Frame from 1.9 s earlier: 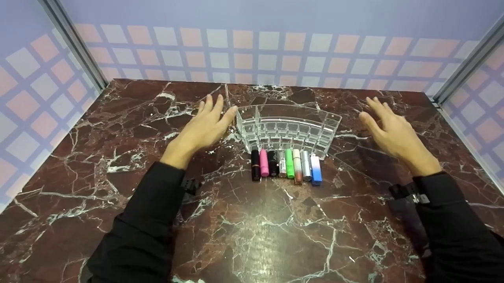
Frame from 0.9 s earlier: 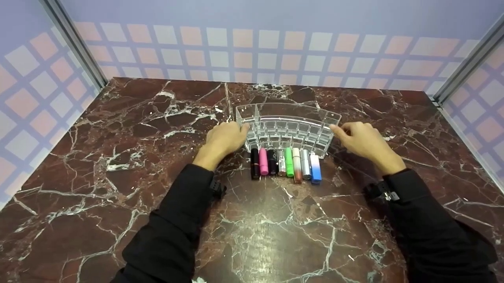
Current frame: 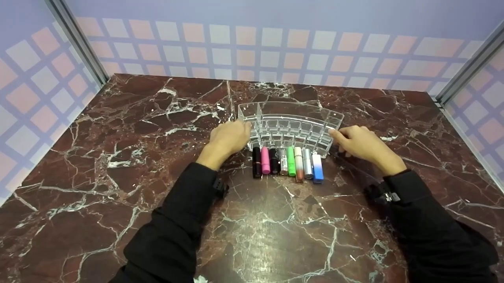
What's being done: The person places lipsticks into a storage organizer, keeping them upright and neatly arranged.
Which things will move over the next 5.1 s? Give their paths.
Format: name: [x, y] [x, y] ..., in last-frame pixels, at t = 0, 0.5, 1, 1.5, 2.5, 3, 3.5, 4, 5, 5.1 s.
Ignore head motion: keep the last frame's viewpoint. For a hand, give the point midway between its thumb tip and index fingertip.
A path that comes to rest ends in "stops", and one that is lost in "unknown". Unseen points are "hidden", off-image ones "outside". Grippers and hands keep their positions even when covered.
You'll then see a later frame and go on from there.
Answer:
left hand: [244, 118] [243, 127] stops
right hand: [329, 136] [329, 137] [330, 136] [331, 134] [316, 159] [318, 160] [317, 161] [319, 163] [323, 161] [321, 158]

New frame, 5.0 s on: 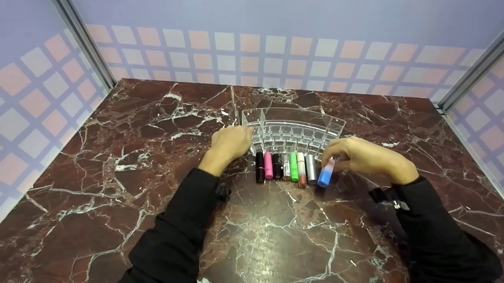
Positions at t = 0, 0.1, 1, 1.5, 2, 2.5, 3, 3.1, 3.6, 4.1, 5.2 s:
blue and pink gradient lipstick: [326, 173] [325, 171] [306, 153] [304, 148] [306, 144] [306, 143] [309, 149] [310, 150] [309, 152] [310, 156] [328, 127]
left hand: [245, 132] [247, 134] [294, 163] [291, 157] [293, 153] [294, 154] [300, 164] [301, 167] [305, 172] [303, 174] [260, 139]
right hand: [325, 166] [323, 164] [311, 151] [309, 146] [312, 143] [314, 141] [311, 139] [311, 140] [308, 141] [305, 143] [327, 117]

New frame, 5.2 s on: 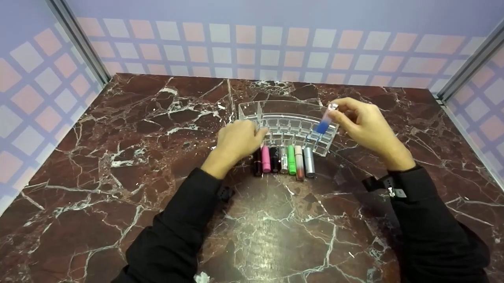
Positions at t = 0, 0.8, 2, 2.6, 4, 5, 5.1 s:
blue and pink gradient lipstick: [326, 119] [330, 125] stops
left hand: [257, 133] [246, 130] stops
right hand: [325, 109] [328, 114] [329, 118] [336, 116] [327, 143] [323, 148] [324, 148]

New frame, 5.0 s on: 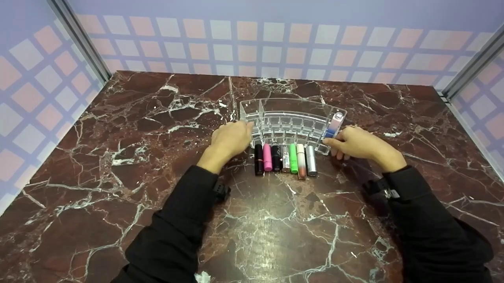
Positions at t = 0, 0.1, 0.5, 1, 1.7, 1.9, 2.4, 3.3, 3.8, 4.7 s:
black lipstick with gold band: [259, 160] [259, 160] [259, 160] [259, 160] [257, 164] [257, 164] [255, 165] [252, 165] [256, 162] [272, 135]
left hand: [247, 127] [247, 127] [248, 126] [252, 142] [250, 147] [250, 149] [251, 148] [250, 149] [252, 148] [268, 123]
right hand: [326, 146] [326, 146] [325, 146] [325, 146] [325, 146] [325, 146] [325, 146] [326, 146] [326, 146] [319, 138]

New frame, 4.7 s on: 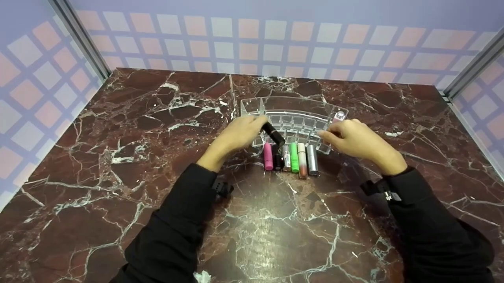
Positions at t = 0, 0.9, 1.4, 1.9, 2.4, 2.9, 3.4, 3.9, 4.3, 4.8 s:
black lipstick with gold band: [273, 134] [288, 130] [286, 133] [283, 136] [284, 140] [284, 143] [284, 143] [282, 134] [281, 126] [267, 110]
left hand: [269, 121] [276, 119] [278, 119] [280, 122] [282, 126] [282, 128] [283, 129] [281, 117] [279, 108] [265, 98]
right hand: [321, 137] [299, 137] [294, 143] [288, 152] [285, 156] [283, 158] [282, 159] [289, 155] [311, 142] [320, 145]

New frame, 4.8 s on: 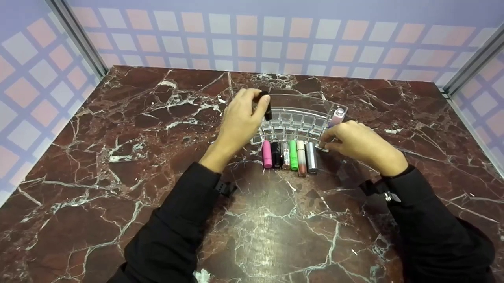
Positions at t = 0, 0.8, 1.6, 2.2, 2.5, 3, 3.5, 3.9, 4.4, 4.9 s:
black lipstick with gold band: [266, 108] [251, 110] stops
left hand: [264, 95] [250, 98] [250, 103] [251, 101] [251, 101] [250, 101] [251, 103] [251, 104] [250, 112] [248, 130]

